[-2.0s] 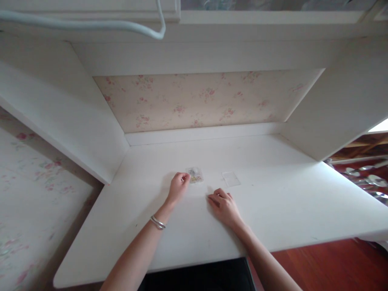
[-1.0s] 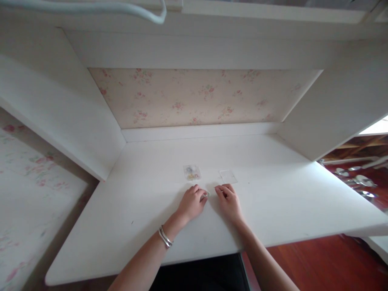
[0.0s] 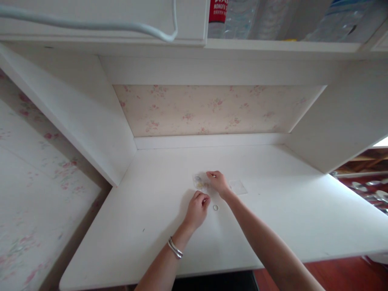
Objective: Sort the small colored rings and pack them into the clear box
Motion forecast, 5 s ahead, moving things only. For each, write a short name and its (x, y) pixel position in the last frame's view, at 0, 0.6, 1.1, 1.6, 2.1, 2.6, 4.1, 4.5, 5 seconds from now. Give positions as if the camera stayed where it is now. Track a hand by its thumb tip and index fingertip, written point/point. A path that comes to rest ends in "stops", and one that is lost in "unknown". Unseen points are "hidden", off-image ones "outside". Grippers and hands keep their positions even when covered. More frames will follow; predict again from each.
clear plastic box with rings: (201, 180) (201, 180) (201, 180) (201, 180) (201, 180) (201, 180) (204, 198) stops
clear plastic lid: (239, 188) (239, 188) (239, 188) (239, 188) (239, 188) hidden (206, 193) stops
small pale ring: (215, 208) (215, 208) (212, 196) (210, 186) (207, 176) hidden hidden hidden hidden
left hand: (209, 200)/(211, 201) (209, 188)/(211, 189) (205, 173)/(206, 175) (195, 186)/(195, 187) (192, 187)/(193, 188) (194, 190)/(196, 186) (205, 207)/(201, 193) (209, 206)/(199, 186) (208, 207)/(200, 187)
right hand: (208, 173)/(207, 174) (220, 208)/(217, 205) (221, 207)/(217, 207) (219, 205)/(216, 207) (208, 175)/(205, 176) (227, 181)/(226, 182) (216, 194)/(211, 193) (217, 189)/(213, 192) (212, 189)/(214, 195)

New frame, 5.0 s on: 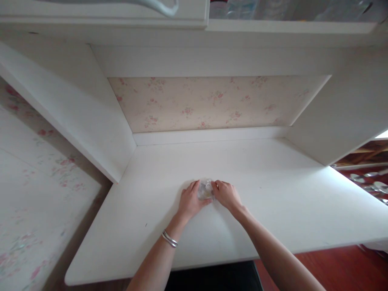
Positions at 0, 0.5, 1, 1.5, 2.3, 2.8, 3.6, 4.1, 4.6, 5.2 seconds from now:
clear plastic box with rings: (205, 192) (205, 194) (207, 197) (207, 199) (209, 205) (209, 205) (209, 205) (209, 204) (206, 201) (209, 201)
clear plastic lid: (206, 188) (206, 191) (208, 195) (208, 195) (210, 201) (209, 201) (210, 200) (209, 200) stops
left hand: (210, 201)/(201, 181) (210, 203)/(202, 184) (210, 208)/(203, 187) (211, 210)/(204, 188) (204, 190)/(205, 193) (204, 190)/(206, 192) (204, 191)/(205, 192) (204, 190)/(206, 189) (209, 212)/(206, 189) (208, 215)/(206, 188)
right hand: (214, 183)/(215, 189) (214, 183)/(210, 183) (214, 183)/(212, 187) (214, 183)/(213, 187) (211, 188)/(212, 194) (212, 187)/(212, 193) (212, 186)/(213, 195) (212, 186)/(211, 194) (217, 209)/(213, 189) (213, 202)/(213, 184)

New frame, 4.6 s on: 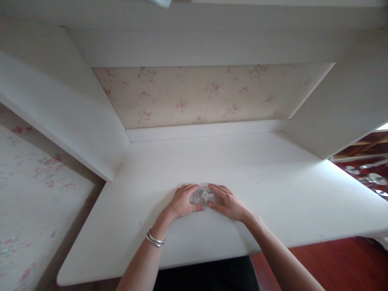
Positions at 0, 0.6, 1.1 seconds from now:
clear plastic box with rings: (202, 197) (205, 197) (225, 170)
clear plastic lid: (203, 195) (205, 193) (225, 167)
left hand: (204, 210)/(201, 186) (203, 212)/(201, 185) (203, 202)/(198, 182)
right hand: (212, 206)/(208, 186) (208, 199)/(208, 181) (226, 176)/(227, 162)

